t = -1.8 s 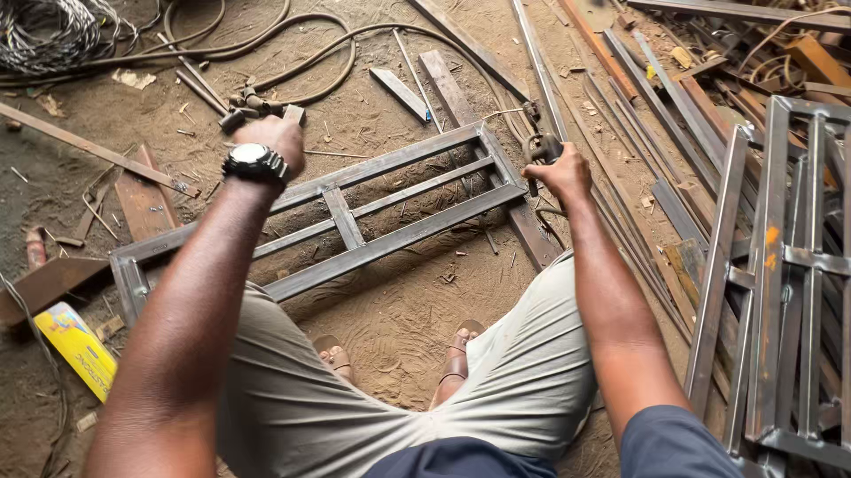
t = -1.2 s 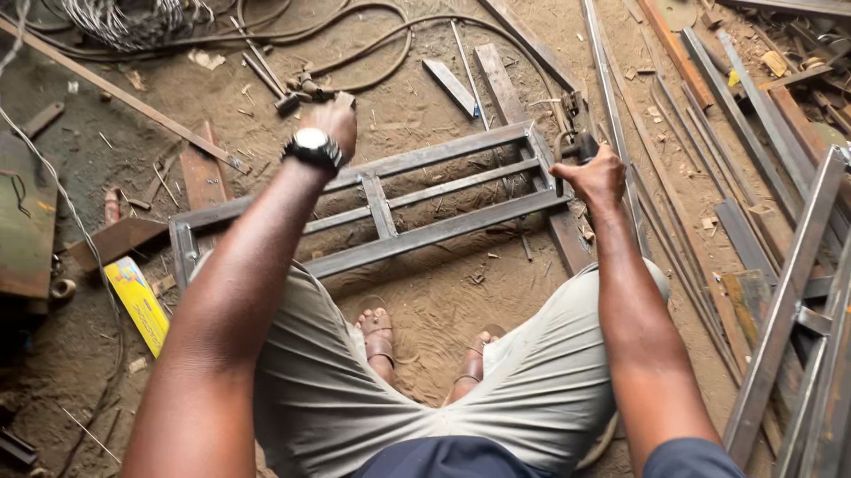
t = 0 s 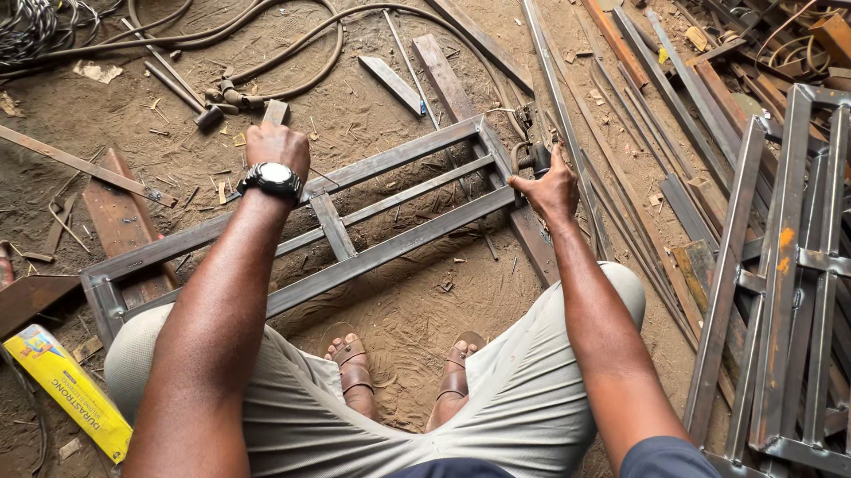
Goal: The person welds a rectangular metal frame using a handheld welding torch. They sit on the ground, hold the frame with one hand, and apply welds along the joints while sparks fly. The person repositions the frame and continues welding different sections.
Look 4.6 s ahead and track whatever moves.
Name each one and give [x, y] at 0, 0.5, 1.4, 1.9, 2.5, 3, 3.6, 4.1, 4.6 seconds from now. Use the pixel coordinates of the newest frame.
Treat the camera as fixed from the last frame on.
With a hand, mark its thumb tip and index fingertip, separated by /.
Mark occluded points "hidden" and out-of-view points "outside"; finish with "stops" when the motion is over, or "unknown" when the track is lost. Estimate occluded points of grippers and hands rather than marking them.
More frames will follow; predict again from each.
left hand: [296, 149]/[283, 157] [301, 160]/[296, 158] [322, 174]/[304, 154] [320, 173]/[306, 156] [322, 178]/[303, 160] stops

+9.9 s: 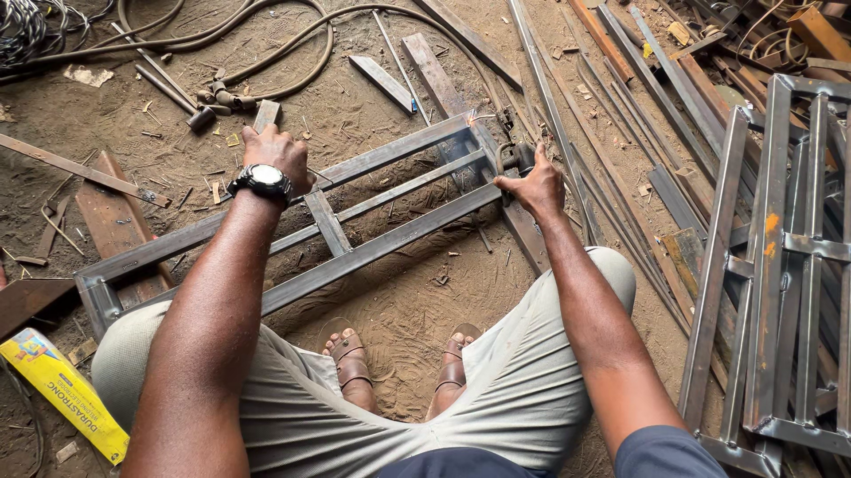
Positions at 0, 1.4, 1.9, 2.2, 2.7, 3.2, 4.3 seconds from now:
welding electrode holder: [515, 146] [514, 148] [527, 137] [545, 182] [535, 182] stops
left hand: [314, 183]/[290, 166] [315, 183]/[291, 163] [314, 177]/[295, 162] [319, 166]/[297, 149] [336, 164]/[315, 149] [322, 169]/[301, 152] [324, 171]/[304, 154]
right hand: [493, 180]/[547, 138] [493, 183]/[546, 141] [502, 173]/[564, 132] [524, 217]/[581, 185] [512, 214]/[568, 182] stops

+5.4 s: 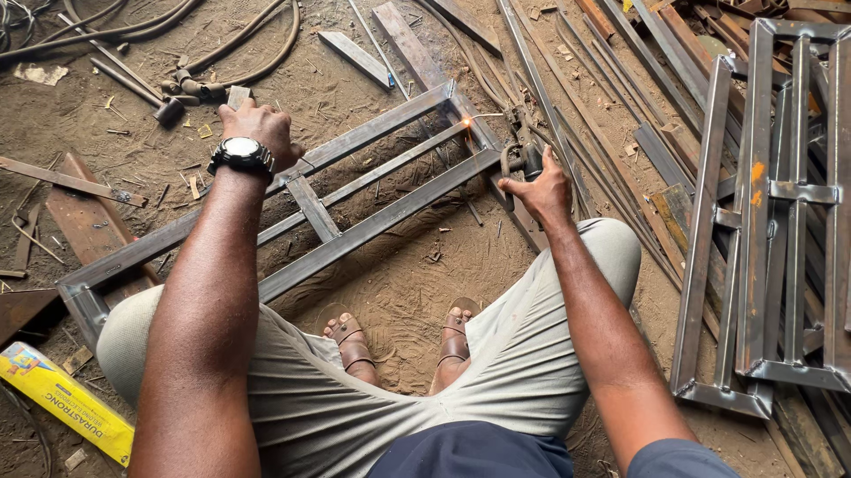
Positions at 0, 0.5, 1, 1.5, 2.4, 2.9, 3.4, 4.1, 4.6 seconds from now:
welding electrode holder: [521, 149] [519, 150] [520, 151] [520, 152] [554, 173] [555, 181] stops
left hand: [303, 154]/[279, 139] [302, 156]/[278, 139] [303, 157]/[280, 137] [302, 156]/[282, 137] [291, 136]/[264, 122] [301, 136]/[275, 123] [303, 141]/[279, 122] stops
right hand: [498, 181]/[554, 146] [496, 185]/[552, 147] [496, 184]/[552, 145] [495, 184]/[551, 144] [537, 208]/[589, 173] [536, 214]/[588, 184] stops

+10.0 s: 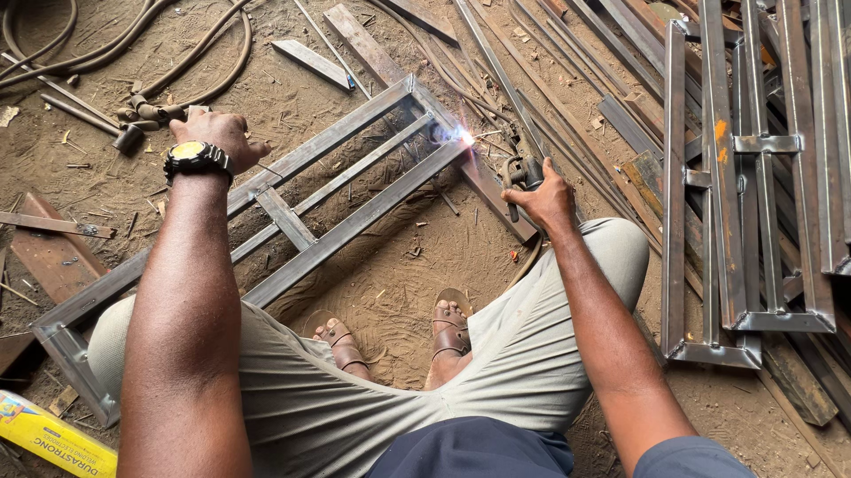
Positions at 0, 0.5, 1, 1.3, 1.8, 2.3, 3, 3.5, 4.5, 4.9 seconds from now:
welding electrode holder: [521, 162] [521, 161] [522, 161] [522, 160] [523, 159] [522, 159] [521, 160] [521, 160] [523, 161] [521, 138]
left hand: [273, 152]/[242, 135] [271, 153]/[242, 136] [271, 153]/[242, 135] [270, 152]/[241, 135] [273, 154]/[243, 134] [272, 154]/[242, 138] [271, 153]/[242, 137] [272, 153]/[243, 135] [268, 153]/[240, 139] [219, 141]/[216, 145]
right hand: [504, 195]/[553, 159] [503, 195]/[554, 158] [506, 195]/[554, 162] [506, 194]/[555, 159] [506, 192]/[557, 157] [506, 192]/[555, 162] [502, 194]/[552, 158] [503, 192]/[553, 156] [503, 194]/[554, 157] [500, 175]/[554, 137]

